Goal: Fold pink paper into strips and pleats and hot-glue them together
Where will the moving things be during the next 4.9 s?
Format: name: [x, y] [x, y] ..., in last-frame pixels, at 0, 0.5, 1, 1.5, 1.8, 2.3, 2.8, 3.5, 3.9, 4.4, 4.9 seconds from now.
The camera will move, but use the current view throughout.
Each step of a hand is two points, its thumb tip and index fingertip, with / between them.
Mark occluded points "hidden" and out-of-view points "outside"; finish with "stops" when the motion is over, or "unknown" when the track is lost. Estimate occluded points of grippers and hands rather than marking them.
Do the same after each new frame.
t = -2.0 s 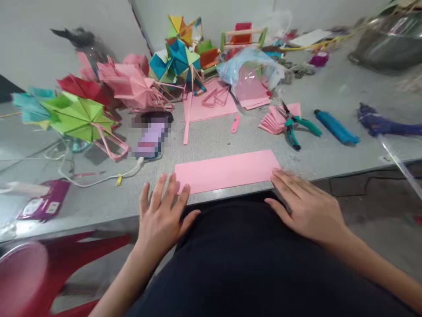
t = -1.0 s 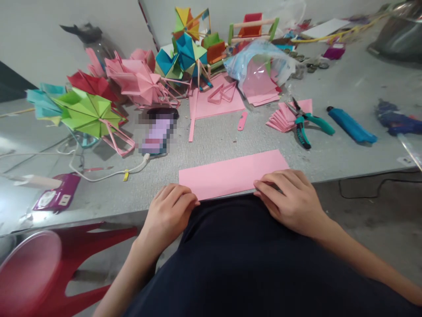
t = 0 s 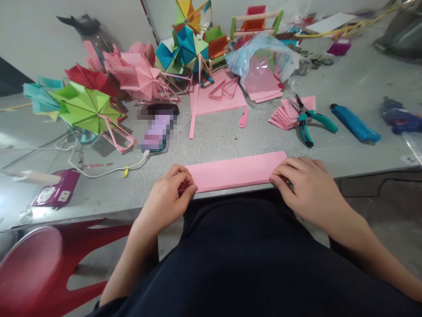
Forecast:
left hand: [193, 186]/[192, 191] [194, 198]/[207, 187] [221, 205]/[220, 181] [222, 204]/[219, 181] [221, 203]/[221, 181] [231, 201]/[228, 178] [233, 199]/[234, 176] [210, 202]/[210, 175] [223, 204]/[222, 179] [230, 197]/[232, 178] [230, 197]/[231, 178]
right hand: [273, 175]/[274, 182] [273, 174]/[275, 182] [277, 175]/[277, 182] [228, 200]/[216, 181] [229, 201]/[220, 178] [237, 197]/[233, 172] [248, 192]/[247, 172] [269, 193]/[272, 171] [267, 192]/[267, 171] [244, 187]/[241, 179] [245, 188]/[242, 181]

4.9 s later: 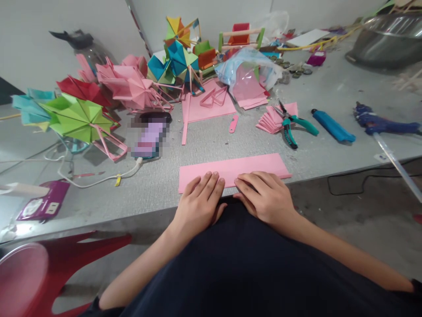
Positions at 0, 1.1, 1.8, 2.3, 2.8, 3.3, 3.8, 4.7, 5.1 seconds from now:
left hand: [223, 200]/[224, 182] [226, 196]/[232, 181] [209, 204]/[206, 180] [222, 203]/[218, 181] [220, 201]/[220, 181] [222, 201]/[220, 181] [221, 201]/[222, 181] [214, 196]/[213, 190] [211, 193]/[213, 198]
right hand: [237, 191]/[234, 184] [239, 196]/[236, 181] [265, 188]/[268, 169] [237, 199]/[237, 177] [229, 201]/[229, 181] [253, 194]/[266, 173] [274, 191]/[289, 168] [251, 191]/[244, 188] [254, 188]/[251, 191]

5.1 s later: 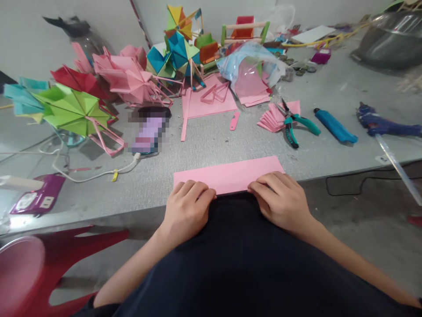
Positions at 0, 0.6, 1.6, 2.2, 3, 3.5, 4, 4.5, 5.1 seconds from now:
left hand: [209, 191]/[211, 195] [206, 186]/[198, 193] [198, 198]/[207, 188] [215, 203]/[216, 183] [215, 203]/[218, 183] [215, 203]/[216, 184] [220, 201]/[221, 182] [209, 202]/[207, 183] [178, 204]/[168, 181]
right hand: [253, 186]/[250, 190] [261, 177]/[260, 183] [281, 174]/[282, 179] [239, 193]/[222, 182] [230, 199]/[220, 182] [264, 193]/[258, 176] [238, 197]/[232, 181] [243, 194]/[237, 180] [244, 195]/[237, 180]

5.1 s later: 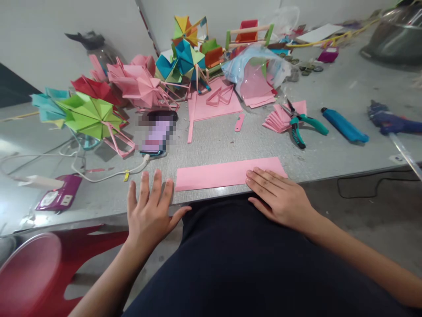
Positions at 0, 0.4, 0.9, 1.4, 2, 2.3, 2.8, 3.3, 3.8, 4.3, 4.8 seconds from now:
long pink paper strip: [230, 174] [230, 175] [232, 180] [232, 181] [235, 178] stops
left hand: [185, 204]/[176, 181] [209, 195]/[211, 191] [204, 195]/[205, 197] [199, 191]/[201, 197] [201, 188]/[199, 190] [204, 192]/[218, 189] [227, 205]/[227, 186] [224, 204]/[223, 184] [200, 204]/[201, 185] [201, 193]/[203, 194] [197, 186]/[197, 192]
right hand: [250, 195]/[243, 180] [251, 194]/[246, 182] [267, 186]/[262, 188] [275, 185]/[265, 188] [276, 175]/[273, 180] [283, 180]/[267, 183] [255, 193]/[241, 182] [243, 200]/[233, 184] [275, 194]/[267, 175] [280, 185]/[274, 184] [275, 173]/[270, 178]

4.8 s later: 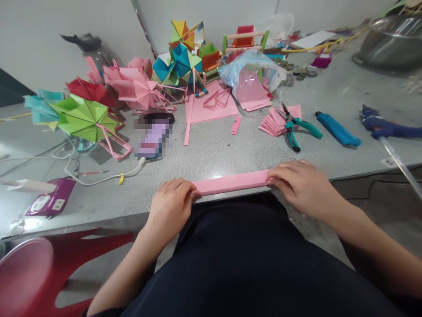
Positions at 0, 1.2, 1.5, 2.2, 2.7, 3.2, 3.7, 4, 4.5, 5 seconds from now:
left hand: [194, 189]/[194, 196] [214, 207]/[215, 184] [199, 210]/[194, 189] [193, 199]/[194, 197] [189, 195]/[190, 201] [194, 192]/[210, 191] [227, 208]/[232, 189] [222, 207]/[228, 190] [199, 206]/[201, 194] [194, 196]/[196, 202]
right hand: [270, 177]/[266, 181] [246, 198]/[235, 182] [262, 197]/[254, 179] [267, 191]/[264, 189] [266, 185]/[264, 191] [274, 183]/[259, 185] [248, 197]/[238, 187] [245, 200]/[233, 187] [272, 193]/[264, 181] [277, 180]/[274, 188]

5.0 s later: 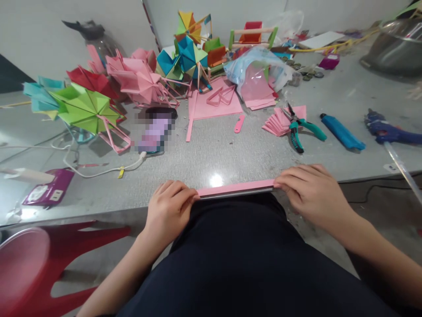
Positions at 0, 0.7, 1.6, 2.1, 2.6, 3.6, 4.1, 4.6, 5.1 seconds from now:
long pink paper strip: [235, 188] [236, 187] [225, 87] [214, 107] [205, 129] [199, 149] [202, 163] [195, 170] [197, 168]
left hand: [194, 192]/[196, 198] [205, 196]/[203, 200] [205, 135]/[195, 145] [217, 147]/[208, 152] [211, 136]/[204, 144] [195, 116]/[196, 122] [213, 138]/[212, 150] [212, 142]/[216, 148] [209, 143]/[214, 149]
right hand: [279, 180]/[275, 188] [273, 185]/[269, 188] [261, 20]/[269, 26] [196, 134]/[213, 144] [196, 149]/[210, 155] [192, 175]/[210, 173] [196, 125]/[207, 146] [208, 108]/[209, 122] [220, 98]/[225, 115]

